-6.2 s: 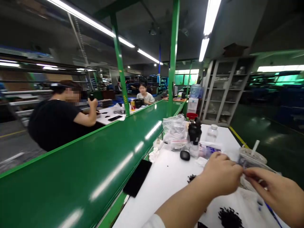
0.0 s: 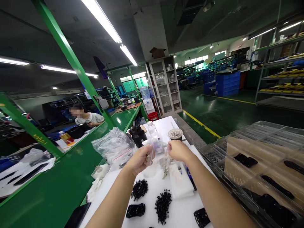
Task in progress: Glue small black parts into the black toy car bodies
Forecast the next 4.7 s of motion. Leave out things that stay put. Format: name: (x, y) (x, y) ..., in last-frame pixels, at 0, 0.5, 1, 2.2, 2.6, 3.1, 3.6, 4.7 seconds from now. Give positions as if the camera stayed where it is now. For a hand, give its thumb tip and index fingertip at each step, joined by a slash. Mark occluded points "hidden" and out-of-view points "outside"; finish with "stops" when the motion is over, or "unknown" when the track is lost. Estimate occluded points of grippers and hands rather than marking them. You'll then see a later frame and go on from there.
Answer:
clear plastic bag of beige parts: (161, 161) (170, 160) (168, 152) (161, 155) stops
handful of small beige parts: hidden hidden hidden (104, 227) (109, 223) stops
left hand: (155, 143)/(150, 152) (120, 187)/(111, 200) (116, 213)/(104, 224) (101, 214)/(108, 219) (102, 212)/(109, 215) (110, 208)/(108, 224) (104, 204)/(96, 225) (117, 202)/(126, 203)
right hand: (172, 153)/(170, 151) (175, 153)/(174, 154) (174, 150)/(176, 142) unknown

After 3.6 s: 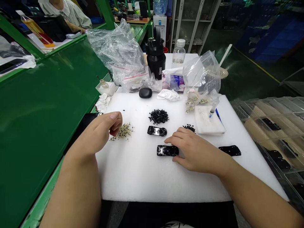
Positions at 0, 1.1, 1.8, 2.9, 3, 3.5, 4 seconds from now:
black toy car body: (168, 151) (166, 150) (159, 150) stops
tiny beige and black part: hidden (137, 126) hidden (165, 138) (165, 138) (164, 136) (161, 136)
left hand: (119, 114)/(111, 129) (136, 116)/(145, 120) (145, 124)/(164, 123) (165, 141)/(167, 139) (165, 142)/(167, 138) (166, 138)/(165, 136) (159, 134)/(160, 132)
right hand: (174, 157)/(165, 145) (173, 155)/(166, 147) (164, 139)/(160, 139) (171, 138)/(166, 138) (171, 137)/(165, 138) (171, 137)/(164, 139) (168, 141)/(165, 137)

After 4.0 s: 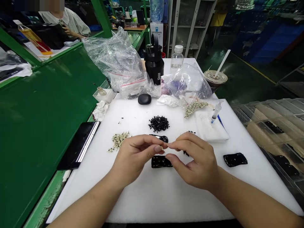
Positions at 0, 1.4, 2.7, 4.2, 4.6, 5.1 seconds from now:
left hand: (162, 146)/(162, 144) (145, 165)/(149, 163) (145, 164)/(149, 162) (150, 163)/(149, 165) (148, 164)/(149, 164) (149, 163)/(147, 166)
right hand: (172, 153)/(168, 149) (162, 175)/(159, 163) (163, 171)/(164, 163) (165, 169)/(163, 162) (164, 170)/(163, 162) (167, 166)/(164, 164)

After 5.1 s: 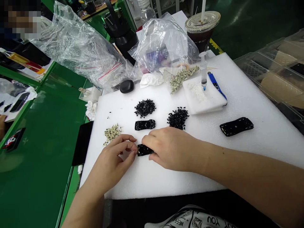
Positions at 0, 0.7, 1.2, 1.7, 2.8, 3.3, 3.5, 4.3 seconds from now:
left hand: (136, 150)/(136, 153) (138, 150)/(138, 155) (136, 148)/(138, 153) (138, 149)/(139, 153) (136, 158)/(138, 151) stops
right hand: (152, 151)/(150, 149) (153, 151)/(150, 151) (155, 151)/(149, 151) (156, 151)/(150, 151) (156, 149)/(153, 152) (155, 151)/(154, 154) (155, 150)/(153, 154) (155, 151)/(151, 153)

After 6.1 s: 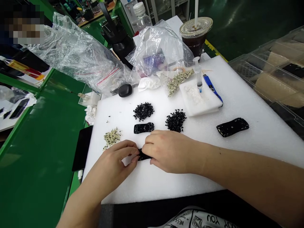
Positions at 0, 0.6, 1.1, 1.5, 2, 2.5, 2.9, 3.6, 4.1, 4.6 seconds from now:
black toy car body: (145, 155) (145, 154) (139, 156) (138, 156) (139, 157) (139, 157) (139, 157) (142, 155) (135, 166) (134, 169)
left hand: (138, 155)/(140, 156) (137, 160)/(137, 146) (138, 162)/(136, 148) (139, 162)/(137, 147) (140, 162)/(137, 147) (140, 163)/(138, 147) (140, 163)/(139, 147) (135, 162)/(132, 145) (130, 168)/(126, 148) (130, 168)/(126, 146)
right hand: (152, 156)/(147, 157) (152, 166)/(147, 161) (150, 164)/(143, 165) (150, 163)/(142, 165) (148, 164)/(143, 165) (147, 164)/(141, 165) (147, 164)/(143, 164) (150, 161)/(140, 153) (137, 166)/(130, 168) (137, 167)/(129, 170)

